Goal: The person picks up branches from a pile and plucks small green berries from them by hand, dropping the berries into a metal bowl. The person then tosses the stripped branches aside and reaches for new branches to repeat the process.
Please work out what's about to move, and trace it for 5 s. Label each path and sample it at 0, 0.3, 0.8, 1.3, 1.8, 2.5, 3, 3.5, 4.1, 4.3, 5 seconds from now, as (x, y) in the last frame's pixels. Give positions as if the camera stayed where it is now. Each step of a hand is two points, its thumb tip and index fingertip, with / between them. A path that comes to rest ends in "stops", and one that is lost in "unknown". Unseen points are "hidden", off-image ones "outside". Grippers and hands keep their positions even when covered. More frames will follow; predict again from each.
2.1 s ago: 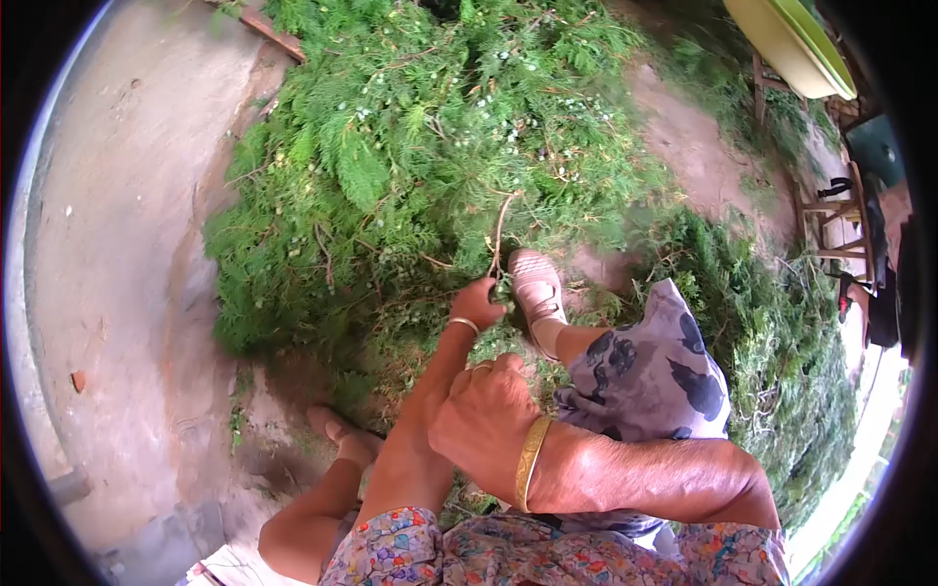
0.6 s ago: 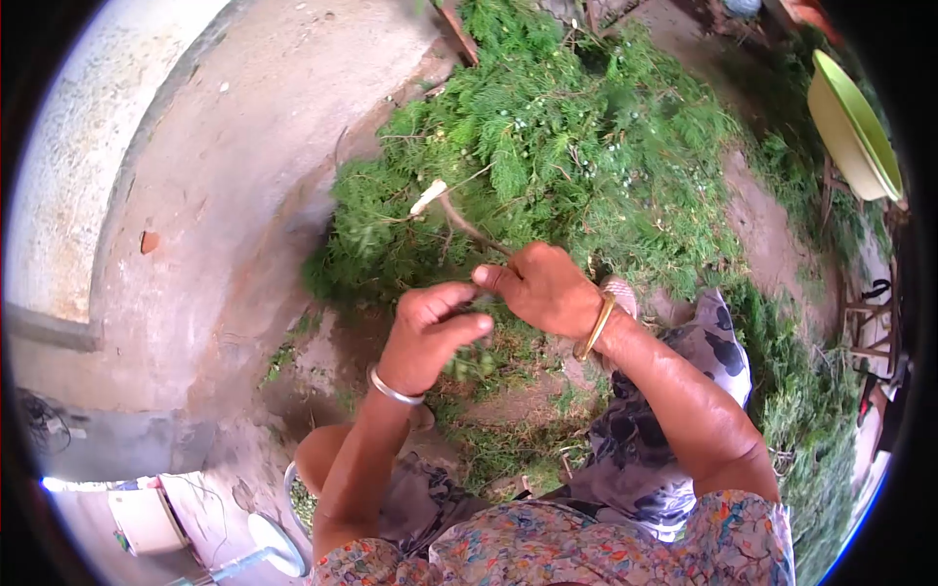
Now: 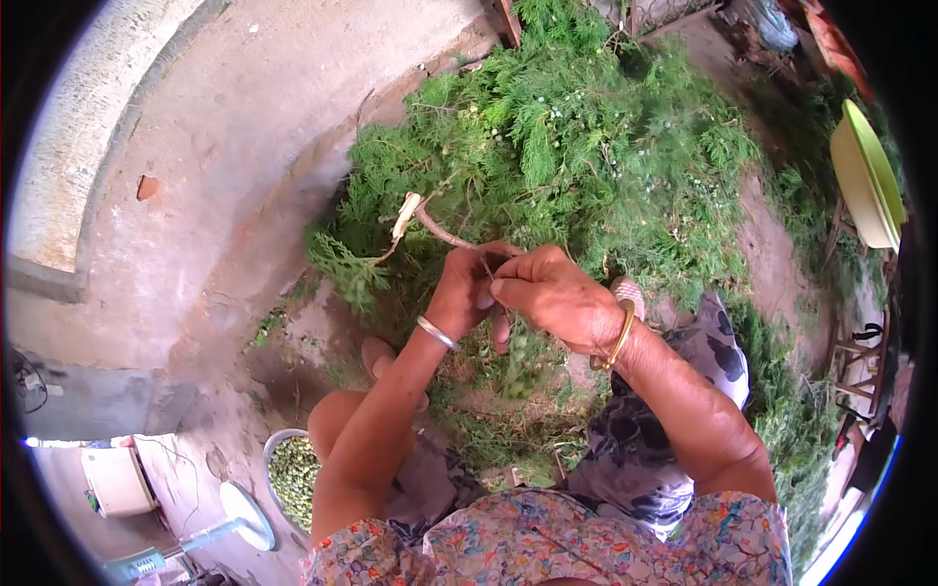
forked cypress branch with brown stem: (476, 252) (476, 284) (423, 196) (433, 184) stops
small cypress sprig: hidden hidden (557, 257) (497, 280) (436, 296) (450, 234) (465, 249) (469, 260) (468, 256) (488, 239) (466, 247)
left hand: (514, 285)/(523, 265) (493, 268)/(493, 262) (398, 171)/(401, 174) (483, 244)/(493, 252) (429, 254)/(434, 266) (383, 241)/(368, 223) (479, 273)/(453, 248) (482, 282)/(461, 265) (450, 279)/(458, 266) (417, 253)/(445, 233) (431, 255)/(438, 259)
right hand: (496, 291)/(491, 308) (501, 302)/(501, 323) (569, 197)/(553, 199) (542, 194)/(545, 212) (476, 260)/(470, 234) (492, 237)/(479, 231) (487, 257)/(482, 269) (488, 263)/(491, 274) (495, 262)/(493, 273) (524, 228)/(516, 243) (496, 241)/(514, 269)

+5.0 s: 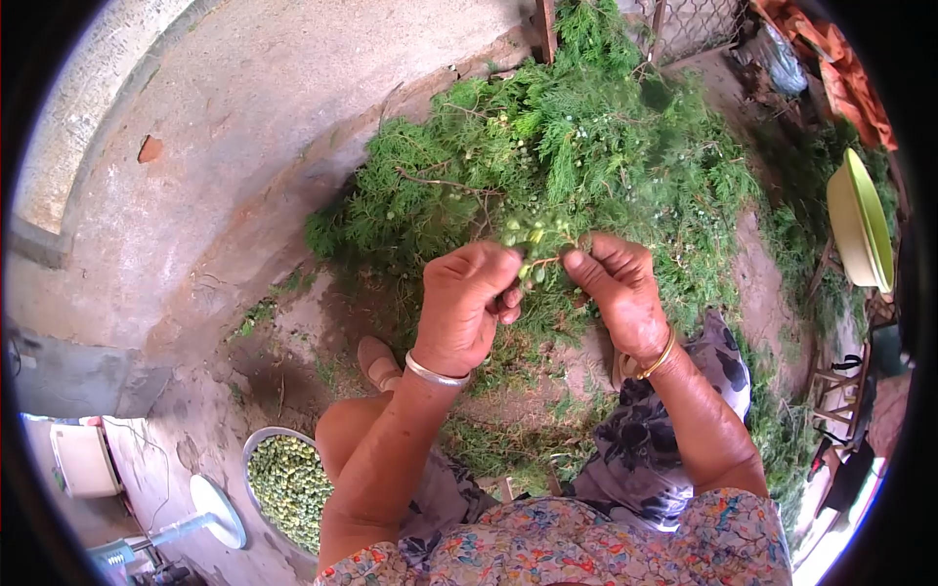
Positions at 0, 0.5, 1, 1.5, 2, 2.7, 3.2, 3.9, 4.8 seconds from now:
small cypress sprig: (541, 252) (548, 256) (599, 222) (557, 255) (557, 252) (578, 243) (549, 270) (568, 272) (572, 253)
left hand: (509, 256)/(511, 260) (547, 276)/(537, 295) (516, 270)/(523, 289) (566, 292)/(555, 266) (569, 296)/(559, 275) (524, 281)/(543, 268) (538, 274)/(530, 260) (561, 297)/(554, 294) (514, 268)/(521, 273)
right hand: (569, 250)/(582, 278) (567, 266)/(580, 280) (606, 219)/(610, 235) (570, 253)/(573, 268) (573, 252)/(575, 270) (594, 241)/(619, 265) (568, 275)/(584, 297) (585, 259)/(598, 278) (579, 256)/(605, 280)

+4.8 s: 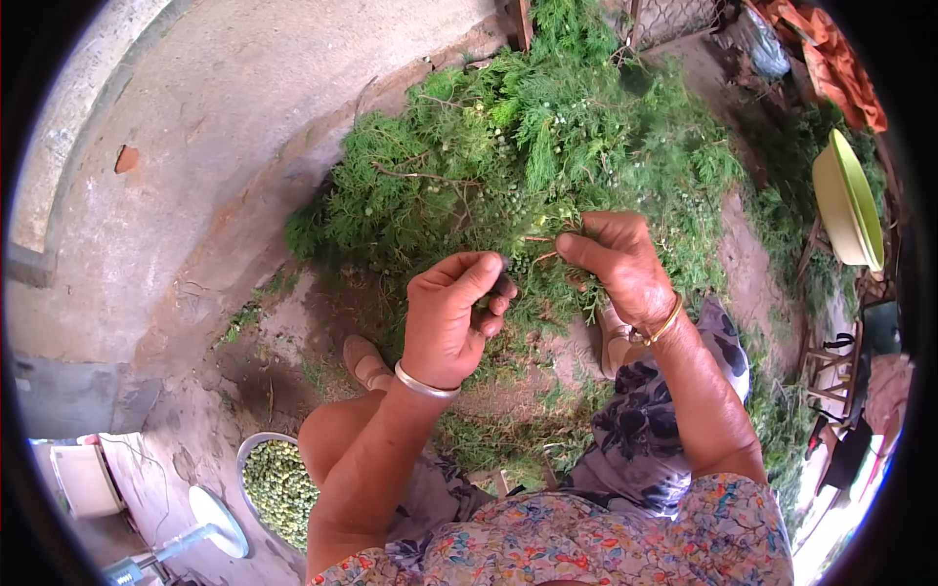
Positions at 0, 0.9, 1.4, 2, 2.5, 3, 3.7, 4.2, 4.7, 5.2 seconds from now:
small cypress sprig: (551, 240) (543, 274) (539, 299) (536, 304) (547, 299) (537, 308) (552, 325) (555, 322) hidden hidden
handful of green berries: (488, 297) (437, 278) hidden hidden hidden hidden (509, 351) (483, 319) (457, 288) (511, 313)
left hand: (491, 258)/(498, 263) (425, 247)/(450, 241) (513, 286)/(511, 287) (529, 288)/(529, 288) (542, 294)/(538, 277) (515, 289)/(518, 281) (534, 310)/(538, 308) (527, 317)/(524, 304) (446, 265)/(472, 257) (460, 247)/(536, 292)
right hand: (559, 243)/(587, 267) (559, 275)/(611, 280) (550, 311)/(595, 315) (554, 300)/(571, 315) (554, 307)/(565, 324) (555, 300)/(578, 319) (566, 312)/(585, 322) (559, 319)/(585, 325) (615, 243)/(601, 209) (549, 289)/(546, 270)

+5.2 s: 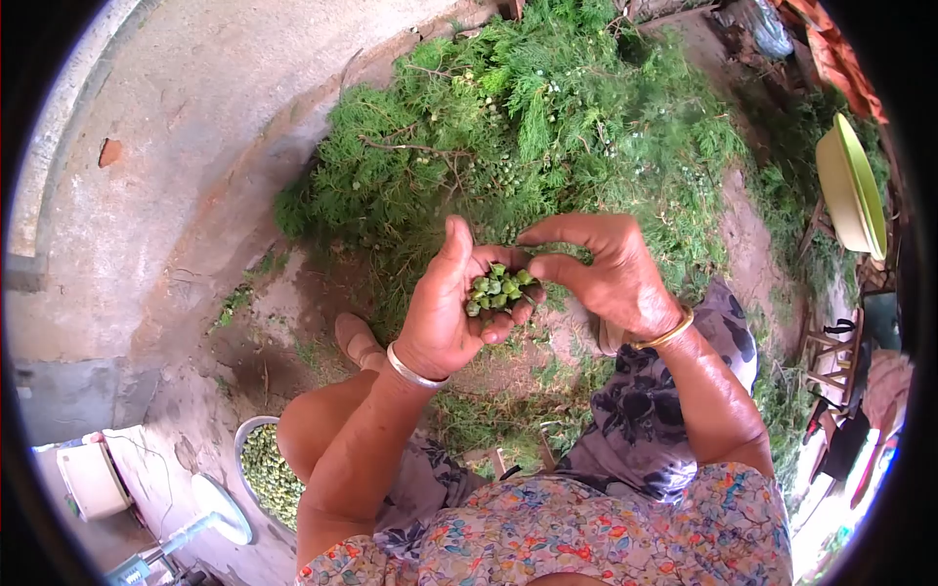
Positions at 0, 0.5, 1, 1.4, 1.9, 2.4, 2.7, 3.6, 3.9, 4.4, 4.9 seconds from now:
handful of green berries: (498, 289) (507, 304) (495, 284) (506, 288) (500, 305) (383, 263) (197, 412) (303, 528) hidden hidden hidden
left hand: (441, 217)/(527, 265) (490, 234)/(535, 273) (488, 246)/(520, 251) (511, 252)/(523, 245) (521, 264)/(526, 260) (379, 216)/(393, 222) (167, 384)/(187, 385) (287, 522)/(294, 519) (268, 490)/(275, 490) (246, 415)/(249, 408) (256, 429)/(253, 417)
right hand: (540, 262)/(537, 242) (529, 261)/(526, 255) (567, 222)/(549, 227) (531, 267)/(533, 259) (540, 263)/(537, 260) (563, 243)/(575, 256) (559, 317)/(570, 312) (579, 417)/(588, 410) (583, 424)/(590, 418) (590, 438)/(590, 428) (576, 441)/(579, 434)

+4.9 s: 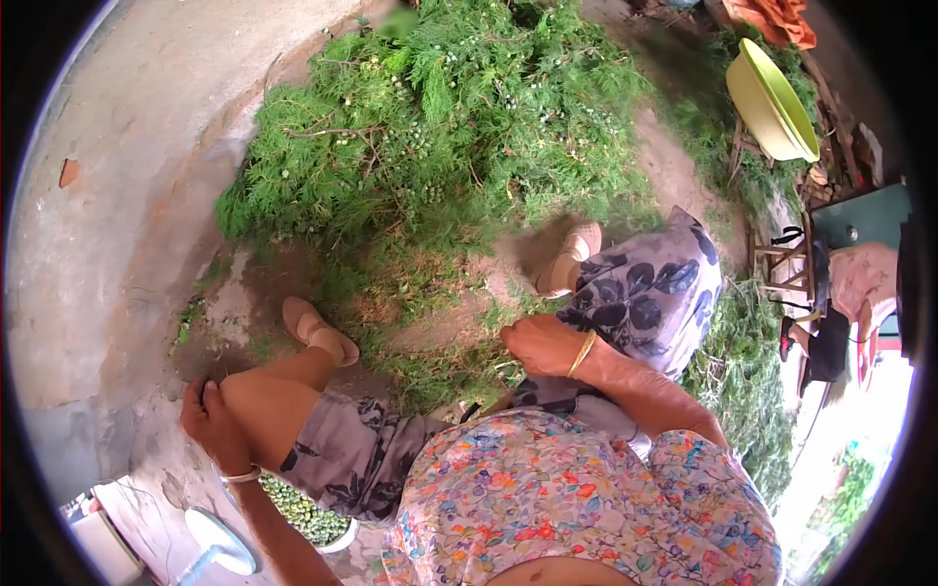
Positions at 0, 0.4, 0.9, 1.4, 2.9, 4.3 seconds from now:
forked cypress branch with brown stem: (352, 132) (352, 132) (352, 132) (352, 132) (353, 124) (368, 109)
left hand: (208, 384)/(205, 376) (207, 389)/(206, 382) (209, 382)/(206, 376) (221, 369)/(222, 365) (389, 112)/(387, 118) (345, 87)/(352, 88)
right hand: (522, 354)/(523, 346) (514, 362)/(514, 352) (518, 377)/(515, 365) (484, 366)/(485, 358) (495, 246)/(494, 228) (482, 172)/(475, 155)

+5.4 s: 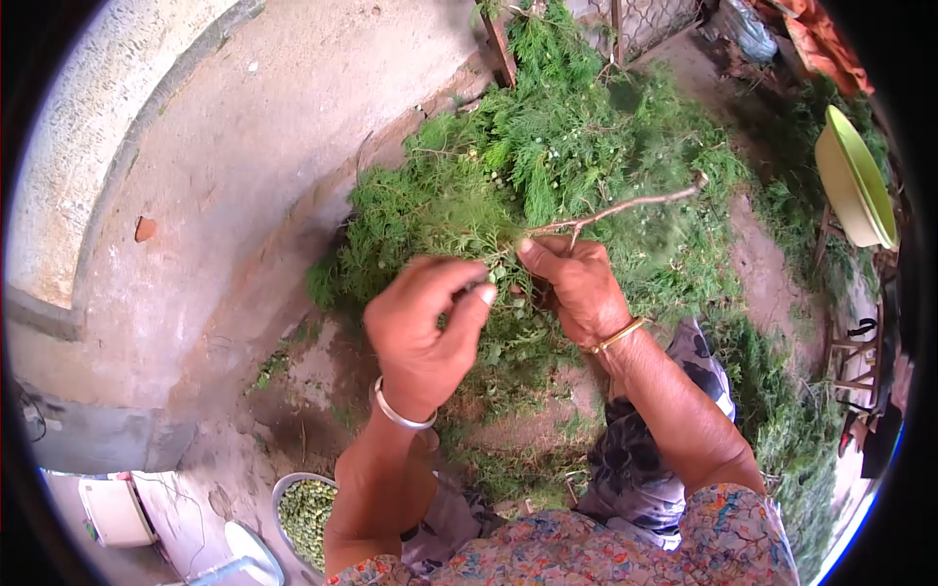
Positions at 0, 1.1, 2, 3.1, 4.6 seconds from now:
forked cypress branch with brown stem: (542, 234) (548, 254) (545, 246) (542, 259) (546, 252)
left hand: (480, 285)/(479, 271) (513, 297)/(506, 274) (465, 282)/(477, 279) (511, 290)/(513, 297) (455, 287)/(466, 293)
right hand: (522, 243)/(514, 251) (538, 255)/(532, 273) (543, 273)/(541, 271) (533, 300)/(533, 291) (563, 244)/(563, 268)

